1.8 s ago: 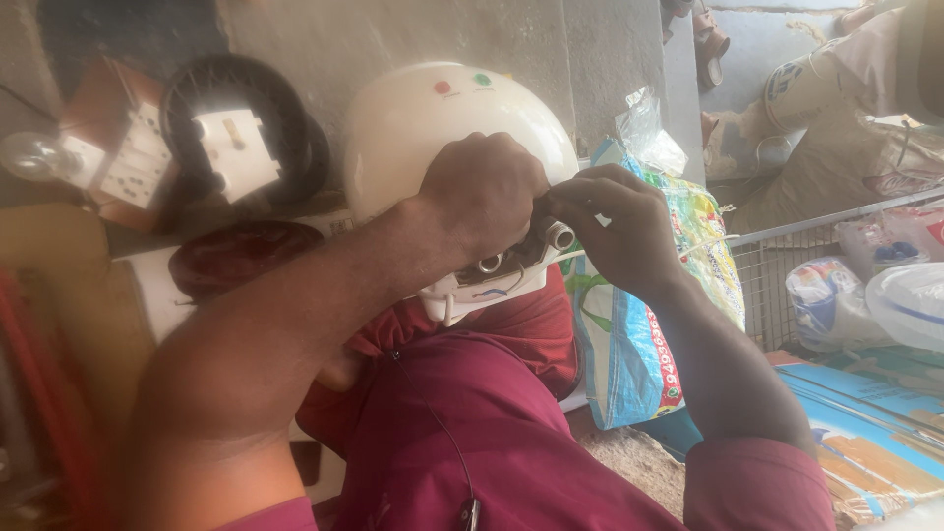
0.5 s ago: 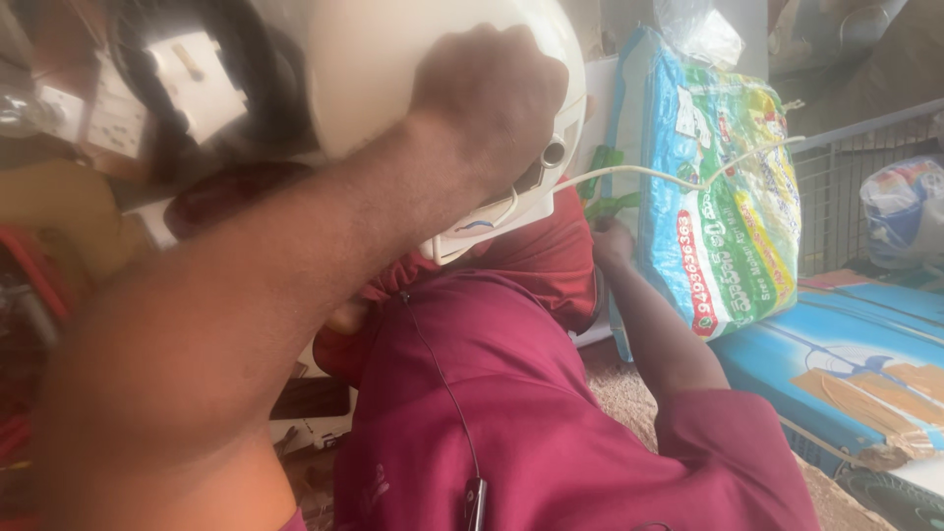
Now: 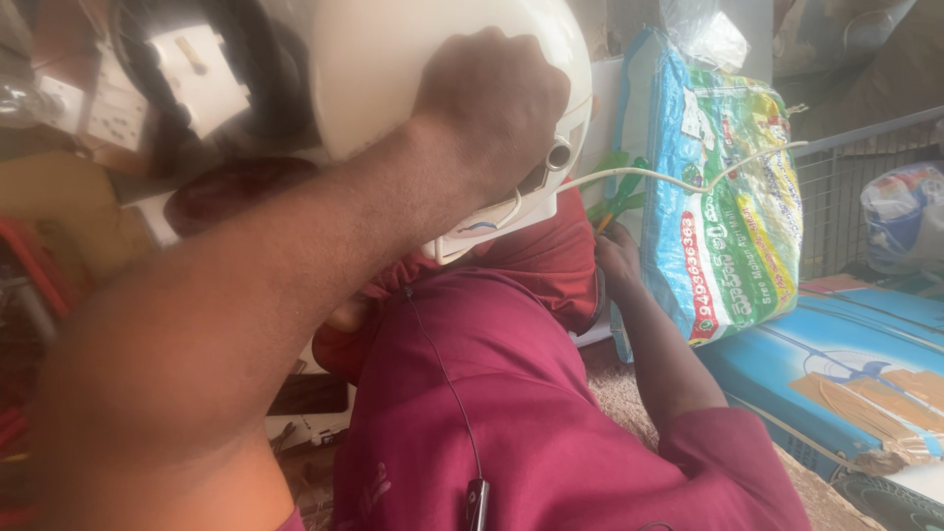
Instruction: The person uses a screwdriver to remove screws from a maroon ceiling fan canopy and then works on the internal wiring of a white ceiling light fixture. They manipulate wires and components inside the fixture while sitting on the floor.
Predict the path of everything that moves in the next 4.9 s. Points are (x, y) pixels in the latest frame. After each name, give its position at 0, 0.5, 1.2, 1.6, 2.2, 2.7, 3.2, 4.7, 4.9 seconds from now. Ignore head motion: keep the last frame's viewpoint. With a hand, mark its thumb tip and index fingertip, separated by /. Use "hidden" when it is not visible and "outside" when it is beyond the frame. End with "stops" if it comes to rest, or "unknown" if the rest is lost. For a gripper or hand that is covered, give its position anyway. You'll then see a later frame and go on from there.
long green-handled screwdriver: (609, 217) (675, 215) (632, 292) (621, 296) (613, 298) stops
left hand: (536, 147)/(523, 123) (523, 121)/(523, 114) (537, 99)/(543, 103) (340, 125)/(324, 125) (481, 247)/(475, 221) (516, 258)/(504, 247) (505, 271)/(500, 236) (572, 239)/(582, 230) (575, 240)/(584, 228)
right hand: (593, 237)/(594, 222) (675, 212)/(662, 199) (623, 295)/(620, 277) (597, 265)/(594, 258) (602, 260)/(599, 261) (502, 273)/(494, 234) (572, 242)/(570, 225) (584, 244)/(588, 227) (596, 234)/(592, 227)

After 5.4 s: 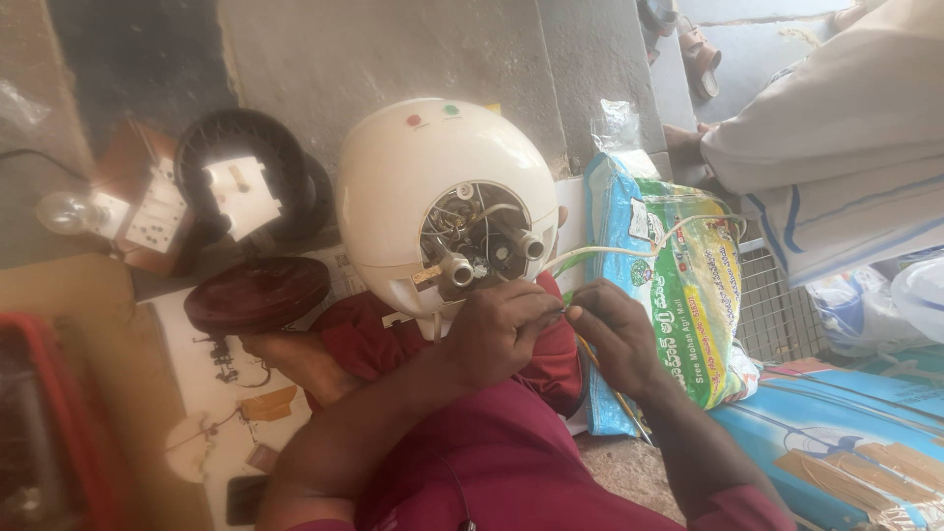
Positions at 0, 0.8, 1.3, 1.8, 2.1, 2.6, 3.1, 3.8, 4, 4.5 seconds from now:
white rounded appliance with exposed wiring and cord: (447, 204) (447, 204) (447, 204) (447, 204) (447, 204) (457, 146) (440, 125) (385, 101) (385, 98) (384, 93)
left hand: (556, 315)/(560, 305) (560, 315)/(568, 300) (404, 329)/(400, 318) (394, 328)/(388, 317) (416, 326)/(384, 288) (503, 201)/(436, 104) (397, 74)/(370, 43) (298, 37)/outside (299, 37)/outside (296, 31)/outside
right hand: (576, 311)/(574, 316) (589, 301)/(583, 315) (563, 312)/(572, 297) (524, 315)/(527, 302) (522, 306)/(521, 293) (533, 160)/(533, 141) (539, 153)/(544, 141) (418, 333)/(411, 257) (417, 335)/(412, 255) (418, 327)/(415, 250)

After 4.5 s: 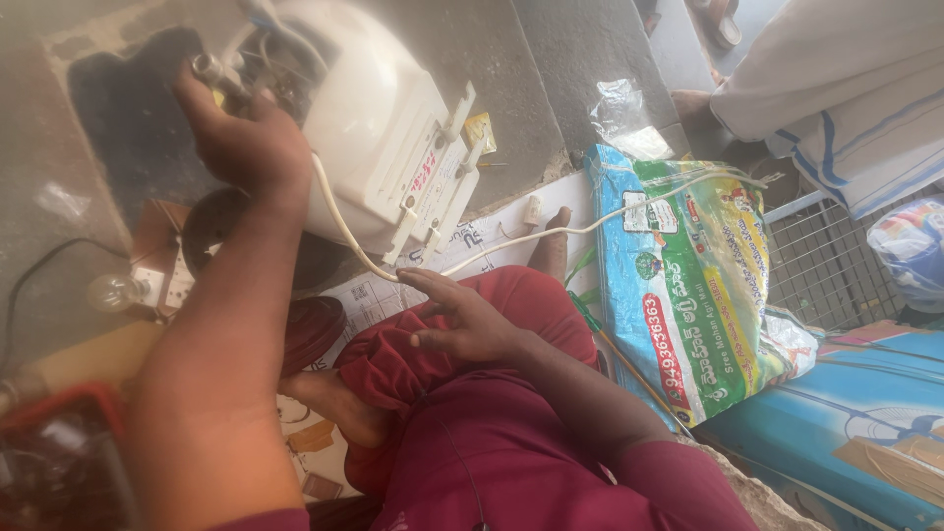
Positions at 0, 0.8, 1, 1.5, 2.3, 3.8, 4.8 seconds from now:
white rounded appliance with exposed wiring and cord: (354, 125) (355, 121) (354, 117) (355, 117) (332, 128) (353, 163) (363, 164)
left hand: (257, 89)/(191, 59) (258, 85)/(192, 50) (258, 86)/(192, 47) (272, 66)/(216, 40) (287, 85)/(252, 73) (280, 103)/(247, 94) (278, 105)/(252, 100)
right hand: (412, 343)/(400, 269) (414, 333)/(407, 261) (414, 321)/(412, 254) (418, 308)/(418, 278) (412, 322)/(409, 291) (445, 304)/(456, 292) (437, 306)/(447, 303)

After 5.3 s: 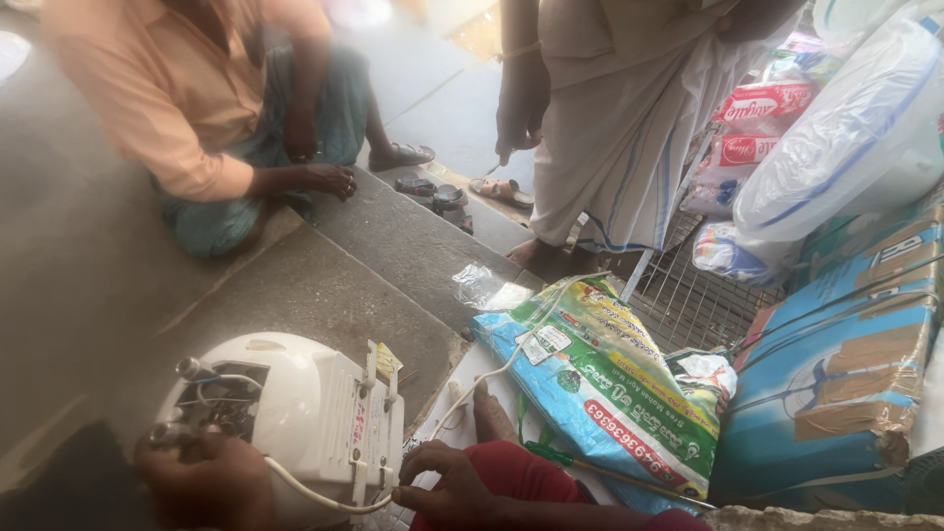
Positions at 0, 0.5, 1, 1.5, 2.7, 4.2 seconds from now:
white rounded appliance with exposed wiring and cord: (280, 420) (275, 429) (272, 429) (277, 395) (279, 379) (284, 408)
left hand: (197, 426)/(168, 432) (190, 436)/(151, 442) (212, 419)/(169, 424) (216, 407)/(170, 408) (217, 396)/(155, 401) (204, 406)/(174, 411)
right hand: (399, 499)/(407, 488) (412, 481)/(420, 473) (410, 491)/(420, 481) (429, 492)/(426, 443) (386, 492)/(397, 451) (388, 504)/(395, 441)

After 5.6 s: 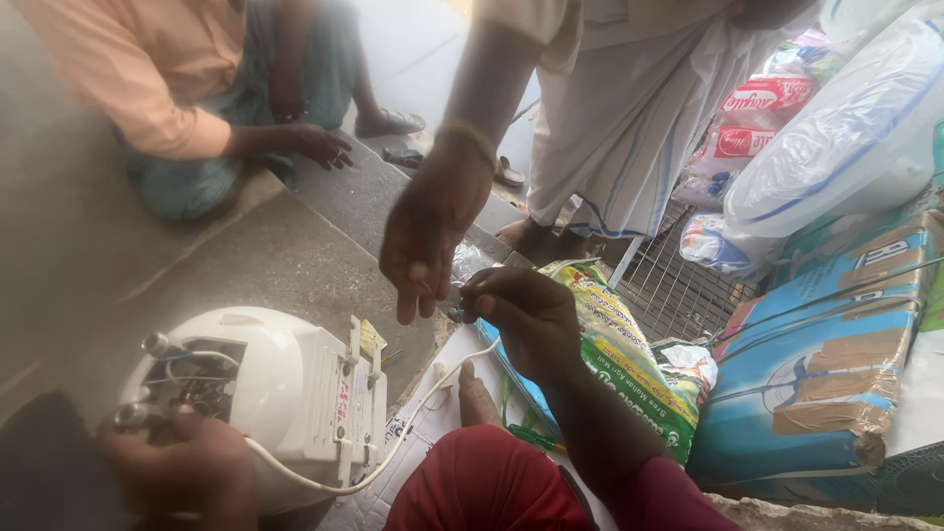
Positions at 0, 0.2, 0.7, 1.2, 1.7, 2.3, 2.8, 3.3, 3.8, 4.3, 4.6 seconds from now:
white rounded appliance with exposed wiring and cord: (251, 406) (248, 410) (264, 411) (252, 414) (252, 413) (252, 406) (246, 414) (260, 375) (262, 381) (251, 375) (261, 378)
left hand: (166, 414)/(139, 419) (163, 420)/(129, 420) (180, 415)/(144, 420) (172, 423)/(131, 429) (179, 429)/(132, 435) (178, 423)/(140, 431) (196, 380)/(165, 384) (206, 377)/(163, 380) (196, 389)/(152, 394) (197, 374)/(151, 374) (192, 380)/(157, 390)
right hand: (483, 305)/(480, 288) (497, 305)/(502, 286) (501, 300)/(507, 284) (508, 295)/(518, 277) (482, 317)/(486, 303) (438, 375)/(437, 360) (415, 405)/(407, 389) (419, 449)/(410, 408) (403, 377)/(400, 365) (342, 366)/(341, 357) (355, 366)/(360, 354)

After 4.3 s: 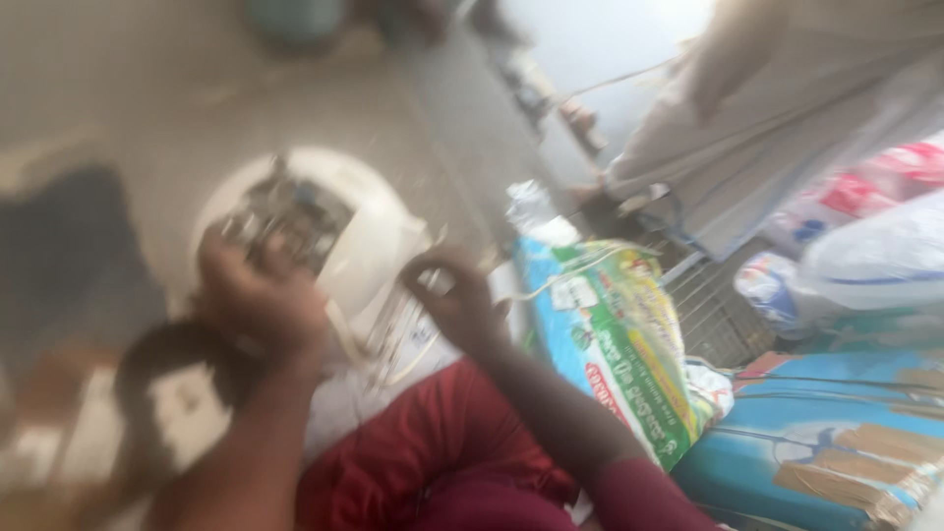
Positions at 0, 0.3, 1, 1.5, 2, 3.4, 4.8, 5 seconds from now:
left hand: (268, 233)/(228, 217) (260, 238)/(224, 235) (243, 248)/(197, 242) (249, 245)/(206, 235) (249, 243)/(202, 228) (243, 224)/(183, 214) (237, 242)/(195, 232) (245, 244)/(203, 234)
right hand: (403, 278)/(406, 269) (415, 283)/(423, 272) (911, 285)/outside outside (914, 304)/outside (621, 343)/(630, 343) (507, 353)/(512, 351) (553, 369)/(558, 358)

